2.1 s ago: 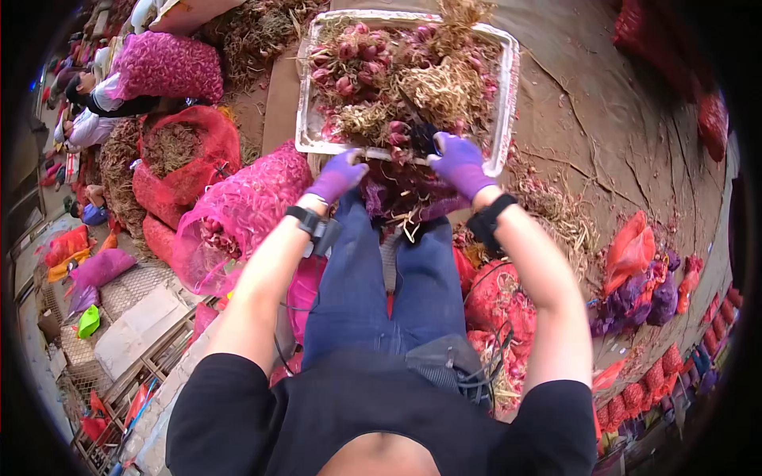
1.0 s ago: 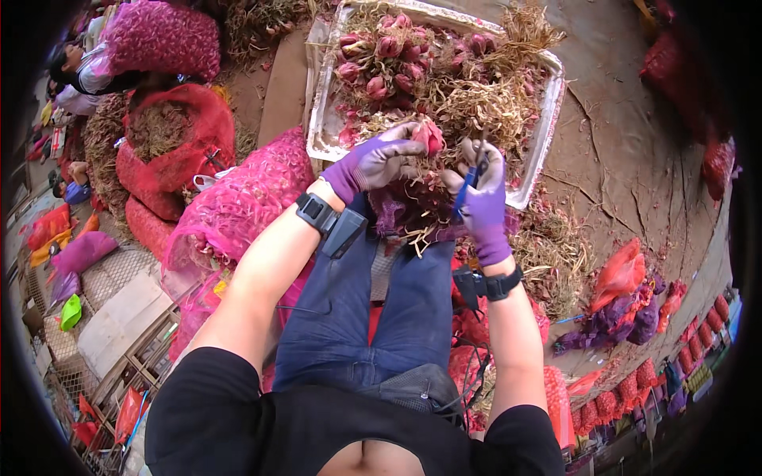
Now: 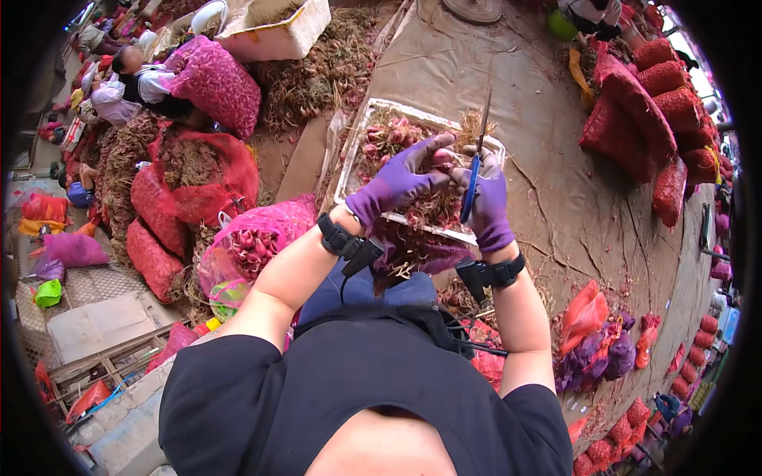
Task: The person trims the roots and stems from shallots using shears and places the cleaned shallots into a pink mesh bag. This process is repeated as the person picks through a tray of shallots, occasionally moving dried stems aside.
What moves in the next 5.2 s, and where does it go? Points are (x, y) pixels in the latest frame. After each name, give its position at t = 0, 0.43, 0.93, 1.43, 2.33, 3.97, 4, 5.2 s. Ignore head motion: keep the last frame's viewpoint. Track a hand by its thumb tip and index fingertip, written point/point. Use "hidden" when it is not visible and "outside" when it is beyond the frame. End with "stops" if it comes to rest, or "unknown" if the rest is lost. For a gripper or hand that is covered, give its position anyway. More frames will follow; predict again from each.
blue-handled shears: (477, 155) (470, 154) (480, 137) (501, 129) (507, 178) (505, 188) (504, 188) (511, 177)
cluster of red shallots: (444, 159) (430, 156) (439, 164) (444, 132) (483, 171) (466, 192) (466, 191) (472, 185)
left hand: (446, 176)/(452, 146) (416, 151)/(437, 132) (435, 147)/(452, 147) (427, 135)/(441, 119) (469, 185)/(474, 170) (455, 171)/(455, 163) (455, 172)/(456, 166) (435, 145)/(442, 144)
right hand: (453, 168)/(463, 150) (451, 146)/(464, 120) (456, 145)/(470, 126) (477, 132)/(486, 117) (486, 189)/(498, 164) (484, 189)/(490, 177) (484, 189)/(491, 177) (486, 175)/(498, 167)

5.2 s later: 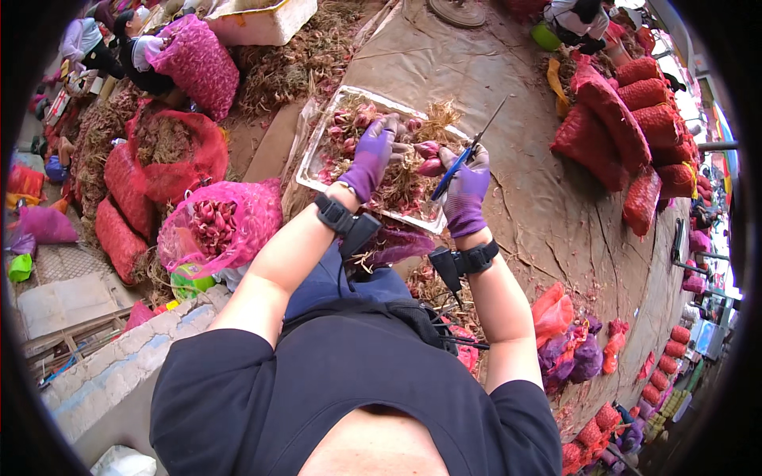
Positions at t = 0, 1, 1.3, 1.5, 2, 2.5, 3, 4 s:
blue-handled shears: (468, 151) (443, 182) (438, 187) (452, 179) (441, 144) (432, 152) (461, 151) (460, 159)
cluster of red shallots: (429, 158) (422, 146) (419, 145) (408, 142) (413, 159) (397, 151) (408, 156) (421, 160)
left hand: (394, 119)/(402, 120) (421, 121)/(431, 129) (420, 119)/(429, 130) (402, 116)/(415, 128) (419, 136)/(429, 154) (396, 131)/(395, 143) (412, 138)/(423, 148) (420, 160)/(427, 140)
right hand: (443, 149)/(455, 142) (419, 190)/(442, 178) (422, 181)/(440, 183) (432, 171)/(440, 179) (418, 151)/(433, 136) (416, 168)/(434, 148) (437, 159)/(452, 150) (441, 151)/(445, 149)

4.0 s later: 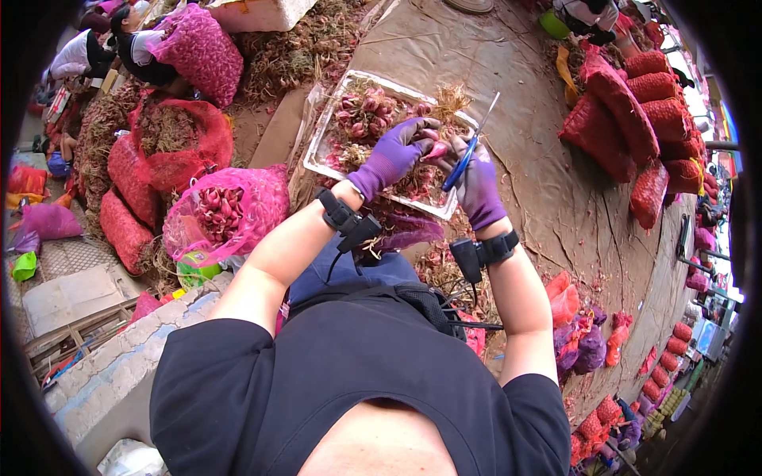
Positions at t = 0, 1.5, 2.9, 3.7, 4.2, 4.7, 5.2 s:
blue-handled shears: (472, 144) (473, 145) (428, 128) (445, 136) (413, 147) (399, 166) (408, 186)
cluster of red shallots: (432, 145) (436, 140) (353, 208) hidden hidden hidden hidden
left hand: (431, 144)/(438, 124) (432, 144)/(442, 125) (362, 190)/(370, 194) (380, 186)/(381, 182) (364, 145)/(371, 135) (362, 134)/(376, 131) (369, 314)/(383, 319)
right hand: (453, 136)/(456, 134) (463, 138)/(456, 141) (417, 136)/(420, 134) (440, 133)/(436, 131) (399, 143)/(407, 136) (387, 162)/(399, 161) (394, 191)/(411, 186)

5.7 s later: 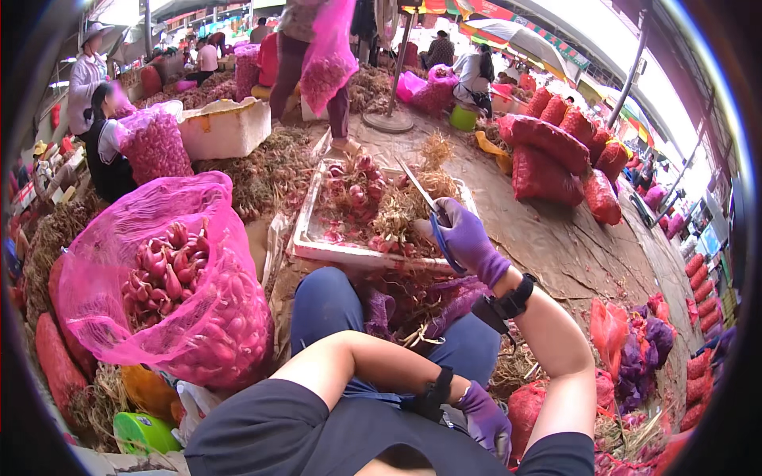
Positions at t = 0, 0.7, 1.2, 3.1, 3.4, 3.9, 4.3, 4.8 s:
blue-handled shears: (432, 212) (457, 174) (505, 178) (425, 215) (425, 212) (391, 230) (425, 209) (421, 220)
small red shallot cluster: hidden hidden hidden (375, 207) (363, 199) (366, 190) (391, 208) (402, 215)
left hand: (484, 466)/(488, 469) (488, 418)/(507, 409) (436, 257)/(443, 256) (380, 205)/(383, 204) (361, 187)/(365, 188) (367, 180)/(366, 178) (385, 197)/(390, 196) (391, 205)/(399, 204)
right hand: (418, 227)/(434, 213) (447, 166)/(446, 166) (506, 170)/(493, 166) (410, 212)/(414, 212) (411, 209)/(418, 213) (395, 218)/(378, 242) (409, 212)/(413, 209) (409, 213)/(415, 208)

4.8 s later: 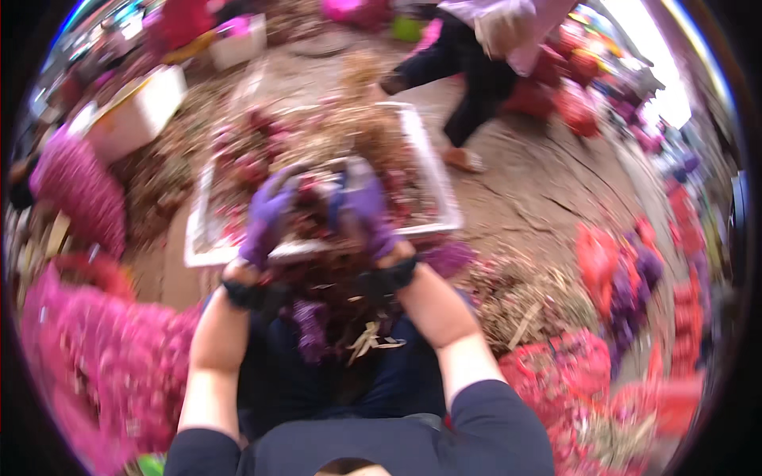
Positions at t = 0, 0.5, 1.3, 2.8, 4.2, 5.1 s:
blue-handled shears: (338, 190) (348, 167) (348, 165) (362, 169) (371, 169) (339, 175)
left hand: (290, 177)/(304, 170) (309, 188)/(313, 166) (312, 195)/(319, 176) (305, 191)/(306, 167) (311, 186)/(312, 164) (301, 176)/(316, 173)
right hand: (318, 184)/(327, 172) (327, 179)/(338, 158) (329, 177)/(338, 159) (336, 173)/(348, 158) (356, 164)/(368, 157) (325, 189)/(333, 165)

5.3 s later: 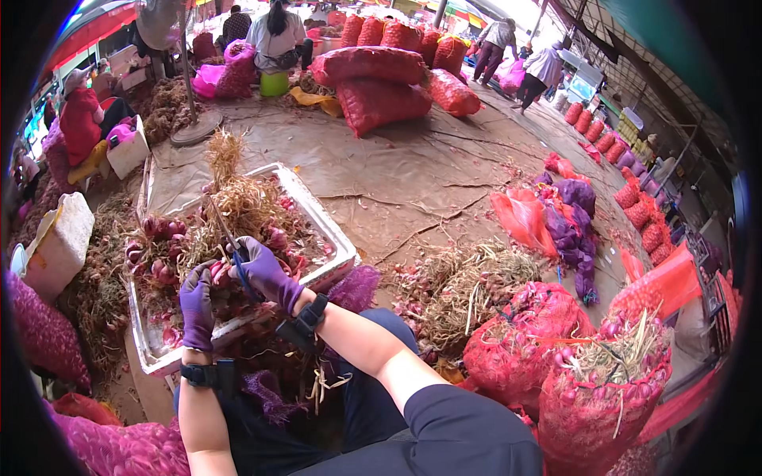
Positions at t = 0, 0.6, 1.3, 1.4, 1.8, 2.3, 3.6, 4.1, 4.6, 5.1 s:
blue-handled shears: (235, 253) (243, 255) (254, 241) (252, 241) (249, 244) (251, 244) (257, 241) (252, 231) (261, 234) (260, 240)
small red shallot cluster: (218, 273) (212, 269) (223, 254) (227, 255) (225, 259) (231, 256) (232, 257) (219, 257) (224, 260) (208, 259)
left hand: (205, 269)/(214, 262) (205, 275)/(205, 264) (222, 263)/(220, 243) (222, 264)/(223, 252) (219, 263)/(221, 250) (225, 263)/(225, 255) (227, 262)/(238, 254) (206, 261)/(221, 247) (224, 265)/(234, 254) (194, 259)/(212, 251)
right hand: (228, 271)/(227, 248) (227, 261)/(231, 248) (240, 253)/(242, 231) (239, 256)/(240, 235) (238, 260)/(237, 236) (241, 259)/(241, 237) (244, 255)/(243, 233) (235, 245)/(242, 226) (244, 250)/(247, 231) (239, 243)/(246, 226)

